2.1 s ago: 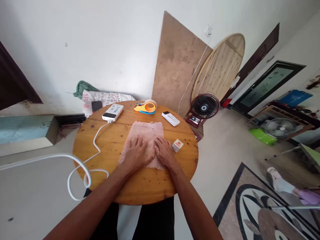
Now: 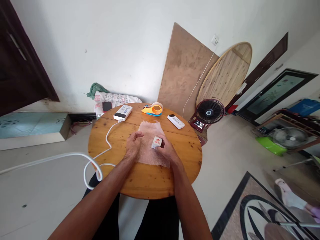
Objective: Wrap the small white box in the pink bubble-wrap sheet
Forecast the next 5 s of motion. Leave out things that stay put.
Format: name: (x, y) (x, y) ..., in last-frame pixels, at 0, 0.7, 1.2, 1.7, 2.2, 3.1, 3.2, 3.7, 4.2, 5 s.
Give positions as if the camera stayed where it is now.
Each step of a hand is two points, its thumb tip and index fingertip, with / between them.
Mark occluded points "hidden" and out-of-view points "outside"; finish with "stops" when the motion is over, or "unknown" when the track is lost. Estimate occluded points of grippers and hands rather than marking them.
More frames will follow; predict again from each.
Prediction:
small white box: (162, 139) (154, 143) (154, 144) (153, 144) (165, 147) stops
pink bubble-wrap sheet: (151, 143) (151, 143) (151, 143) (151, 143) (153, 143) (155, 138) (156, 138) (154, 137) stops
left hand: (140, 139)/(141, 134) (141, 140)/(144, 137) (141, 140)/(144, 137) (143, 142)/(147, 138) (148, 148)/(151, 147) (151, 146)/(150, 148) (152, 141)/(152, 143) (151, 137)/(152, 136) (154, 139)/(152, 140) (152, 140)/(150, 142)

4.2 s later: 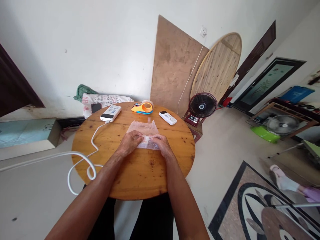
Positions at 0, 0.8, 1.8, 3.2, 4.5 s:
pink bubble-wrap sheet: (144, 135) (142, 137) (140, 136) stops
left hand: (143, 138)/(142, 138) (141, 139)/(140, 141) (141, 139)/(141, 137) (128, 142)/(118, 137) unknown
right hand: (151, 139)/(150, 138) (150, 139)/(151, 140) (145, 142)/(143, 140) stops

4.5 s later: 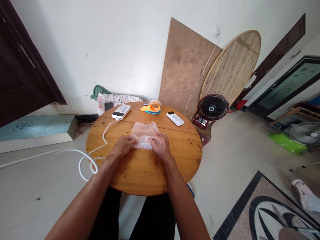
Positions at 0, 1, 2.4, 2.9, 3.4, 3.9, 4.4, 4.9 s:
pink bubble-wrap sheet: (145, 135) (149, 135) (153, 136) (152, 136) (152, 136) (152, 135) (151, 133) (150, 133)
right hand: (150, 140)/(149, 141) (149, 140)/(149, 141) (161, 138)/(162, 133) (161, 142)/(160, 138) (162, 141)/(161, 137) (159, 137)/(160, 134) (155, 135)/(157, 133) (156, 136)/(157, 132)

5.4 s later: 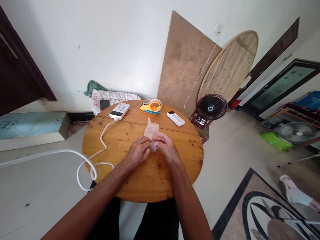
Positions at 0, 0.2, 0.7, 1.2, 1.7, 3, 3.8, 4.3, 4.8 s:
left hand: (148, 147)/(154, 147) (147, 147)/(153, 147) (151, 142)/(148, 143) (150, 142)/(148, 144) (149, 142)/(148, 144) (150, 143)/(150, 144) (150, 143)/(151, 144) (150, 143)/(151, 144) (150, 143)/(155, 141)
right hand: (155, 143)/(157, 134) (153, 145)/(154, 135) (153, 144)/(153, 132) (155, 145)/(154, 132) (155, 133)/(156, 130) (161, 128)/(158, 126) (160, 126)/(158, 126) (156, 126)/(156, 125) (158, 124)/(158, 123)

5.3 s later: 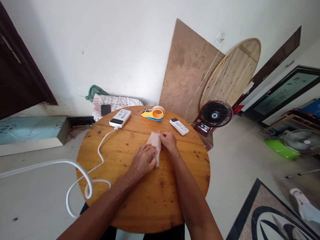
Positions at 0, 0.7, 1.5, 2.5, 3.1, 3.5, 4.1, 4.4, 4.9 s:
pink bubble-wrap sheet: (154, 147) (154, 145) (155, 143) (157, 147) (154, 154) (153, 156) (153, 159) stops
left hand: (151, 157)/(157, 154) (151, 157)/(157, 155) (153, 156)/(158, 154) (155, 154)/(158, 149) (154, 153)/(153, 141) (154, 155)/(153, 151) (150, 160)/(154, 153) (150, 161)/(153, 149) (153, 162)/(155, 156)
right hand: (160, 135)/(161, 139) (157, 134)/(158, 135) (161, 131)/(162, 133) (163, 144)/(166, 146) (160, 154)/(162, 155) (159, 163)/(160, 165) (159, 166)/(158, 168) (159, 169)/(155, 167) (160, 167)/(159, 168)

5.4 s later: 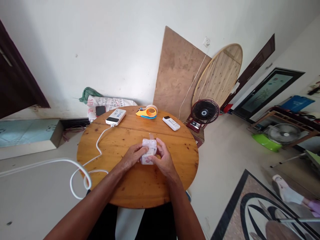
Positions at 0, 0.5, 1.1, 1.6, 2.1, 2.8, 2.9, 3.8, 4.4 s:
left hand: (148, 148)/(150, 151) (150, 151)/(153, 146) (149, 151)/(149, 147) (150, 151)/(151, 147) (152, 153)/(153, 149) (152, 152)/(151, 150) stops
right hand: (149, 158)/(156, 139) (154, 150)/(157, 140) (152, 151)/(151, 148) (152, 151)/(150, 147) (154, 150)/(149, 148) (154, 151)/(150, 149) (154, 151)/(150, 150) (152, 156)/(148, 154) (152, 157)/(148, 157)

